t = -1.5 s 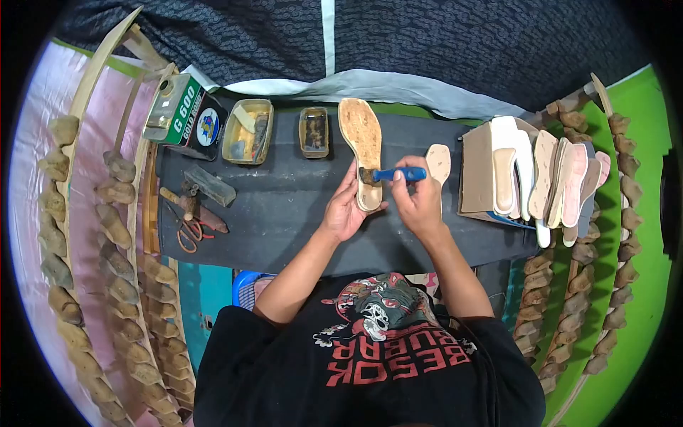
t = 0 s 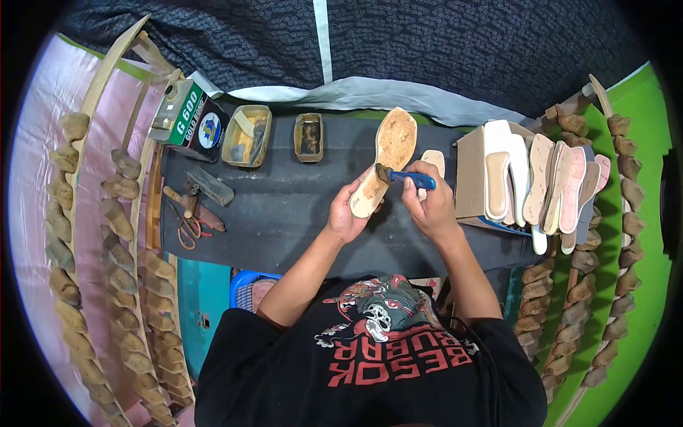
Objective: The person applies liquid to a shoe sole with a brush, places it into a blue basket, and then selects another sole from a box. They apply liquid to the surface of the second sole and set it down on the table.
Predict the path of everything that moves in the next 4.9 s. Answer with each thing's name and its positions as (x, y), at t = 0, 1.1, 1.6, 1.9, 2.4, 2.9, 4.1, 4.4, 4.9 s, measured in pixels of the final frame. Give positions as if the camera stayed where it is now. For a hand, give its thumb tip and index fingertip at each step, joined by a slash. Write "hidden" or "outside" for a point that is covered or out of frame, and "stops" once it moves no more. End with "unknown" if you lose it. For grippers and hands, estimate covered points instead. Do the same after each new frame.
tan glue-coated shoe sole: (386, 160) (388, 156) (381, 159) (379, 158) (378, 158) (382, 159) (380, 158) (371, 156) (364, 152)
blue-handled brush: (407, 177) (396, 208) (393, 214) (398, 203) (393, 204) (395, 204) (395, 205) (396, 207) (407, 197)
left hand: (357, 181)/(375, 166) (360, 171)/(378, 159) (358, 175)/(376, 163) (359, 176)/(376, 172) (361, 175)/(378, 174) (365, 178)/(381, 174) (362, 177)/(380, 172) (356, 175)/(372, 162) (352, 172)/(364, 154)
right hand: (404, 184)/(411, 170) (394, 213)/(400, 199) (392, 216)/(398, 203) (396, 208)/(402, 193) (392, 208)/(399, 193) (392, 206)/(400, 192) (395, 207)/(400, 196) (395, 207)/(401, 196) (405, 197)/(412, 187)

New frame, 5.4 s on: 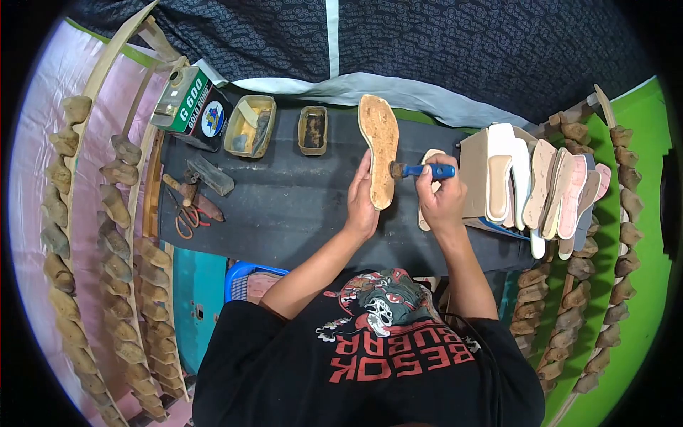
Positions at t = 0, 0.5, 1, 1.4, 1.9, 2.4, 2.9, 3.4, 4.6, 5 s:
tan glue-coated shoe sole: (382, 149) (373, 145) (354, 177) (341, 215) (322, 212) (344, 235) (295, 278) (269, 321) (279, 310) (274, 317)
blue-handled brush: (423, 170) (407, 193) (398, 133) (324, 142) (315, 140) stops
left hand: (369, 173)/(373, 152) (363, 167)/(367, 148) (329, 199)/(341, 182) (309, 232)/(327, 218) (296, 237)/(310, 217) (345, 275)/(340, 249) (300, 315)/(291, 288) (277, 337)/(270, 325) (279, 322)/(277, 320) (272, 323)/(275, 318)
right hand: (425, 167)/(431, 162) (406, 192)/(413, 183) (396, 139)/(401, 127) (315, 149)/(309, 136) (325, 150)/(317, 128) (355, 230)/(345, 222) (306, 284)/(294, 279) (271, 324)/(272, 327) (278, 318)/(274, 313) (275, 315)/(272, 313)

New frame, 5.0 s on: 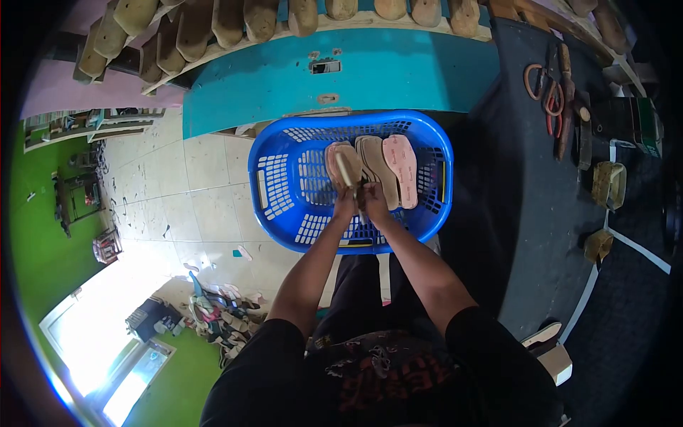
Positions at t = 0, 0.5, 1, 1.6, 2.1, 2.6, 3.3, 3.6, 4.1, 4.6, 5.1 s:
blue-handled brush: (598, 256) (598, 256) (598, 256) (598, 256) (598, 256) (598, 256) (598, 256) (598, 256) (598, 256) (595, 258) (609, 268)
cream patterned shoe sole: (542, 335) (542, 335) (542, 335) (542, 335) (542, 335) (542, 335) (545, 335) (543, 332) (554, 304) (548, 285) (559, 273)
left hand: (351, 189)/(352, 185) (344, 182)/(332, 174) (326, 194)/(326, 186) (374, 207)/(381, 196) (560, 310)/(563, 300) (561, 315)/(563, 306) (562, 324)/(553, 320) (551, 329)/(542, 333) (562, 305)/(557, 306) (557, 285)/(552, 290) (569, 273)/(564, 281)
right hand: (364, 190)/(364, 183) (358, 189)/(360, 181) (383, 205)/(381, 200) (483, 278)/(483, 264) (517, 373)/(523, 363) (533, 359)/(539, 352) (531, 340)/(543, 343) (538, 336)/(545, 341) (557, 317)/(560, 315) (592, 280)/(607, 270) (617, 282)/(618, 276)

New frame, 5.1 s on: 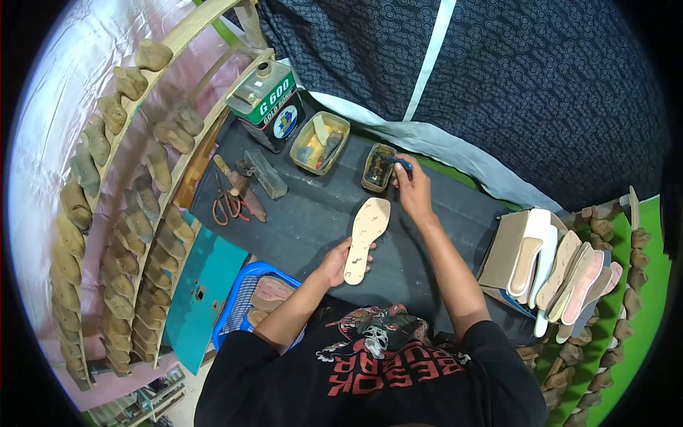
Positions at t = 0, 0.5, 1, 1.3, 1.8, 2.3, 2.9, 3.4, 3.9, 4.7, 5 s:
blue-handled brush: (397, 162) (399, 170) (404, 171) (405, 174) (411, 179) (431, 214) (459, 221) (463, 220) (467, 230) (452, 248) (475, 234)
cream patterned shoe sole: (364, 238) (372, 241) (362, 238) (363, 230) (364, 231) (391, 240) (407, 251) (411, 254) (416, 256) (422, 258) (425, 261)
left hand: (353, 237)/(370, 238) (361, 241)/(378, 242) (351, 240)/(370, 239) (351, 232)/(370, 231) (352, 232)/(371, 232) (381, 240)/(394, 239) (397, 251)/(410, 249) (402, 256)/(414, 252) (408, 258)/(418, 257) (414, 260)/(424, 258) (418, 262)/(426, 259)
right hand: (397, 165)/(397, 159) (403, 175)/(402, 167) (409, 175)/(407, 168) (411, 178)/(409, 170) (417, 184)/(415, 175) (440, 212)/(440, 209) (468, 224)/(468, 220) (472, 226)/(473, 221) (474, 236)/(476, 230) (461, 253)/(465, 246) (482, 241)/(485, 234)

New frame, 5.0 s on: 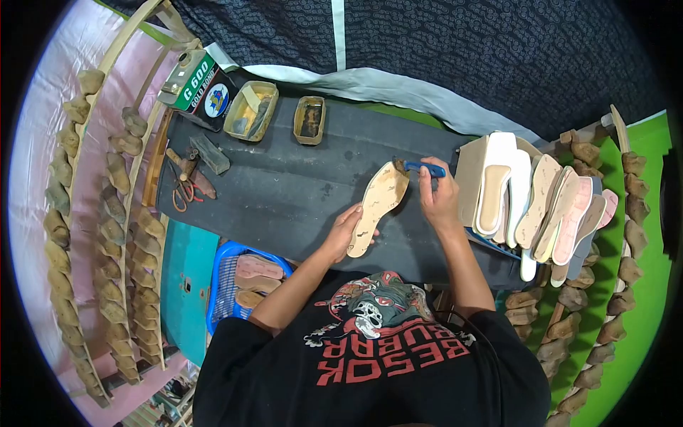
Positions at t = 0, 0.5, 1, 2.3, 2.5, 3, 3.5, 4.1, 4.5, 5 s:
blue-handled brush: (419, 167) (419, 168) (422, 167) (419, 194) (422, 194) (425, 203) (426, 208) (434, 206) (423, 216) (414, 202)
right hand: (422, 171)/(425, 163) (420, 173)/(423, 165) (425, 172)/(429, 164) (420, 200)/(424, 191) (423, 201)/(428, 192) (426, 210)/(432, 201) (427, 213)/(432, 205) (438, 208)/(443, 201) (425, 220)/(430, 212) (416, 205)/(421, 197)

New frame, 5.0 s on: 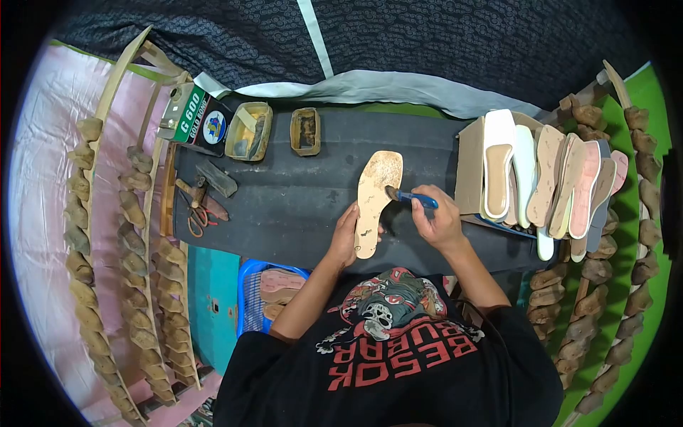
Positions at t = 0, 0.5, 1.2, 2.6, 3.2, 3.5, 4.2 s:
blue-handled brush: (412, 197) (383, 174) (301, 130) (347, 177) (361, 160) (365, 168) (382, 186)
cream patterned shoe sole: (374, 202) (363, 195) (318, 196) (348, 188) (352, 194) (355, 194) (366, 189)
left hand: (356, 205)/(372, 204) (347, 197)/(362, 194) (305, 201)/(319, 199) (333, 191)/(347, 181) (337, 199)/(348, 185) (341, 201)/(350, 187) (348, 195)/(359, 180)
right hand: (414, 200)/(418, 191) (387, 174)/(390, 166) (302, 130)/(306, 124) (351, 178)/(353, 170) (366, 164)/(366, 156) (369, 171)/(370, 162) (385, 187)/(387, 179)

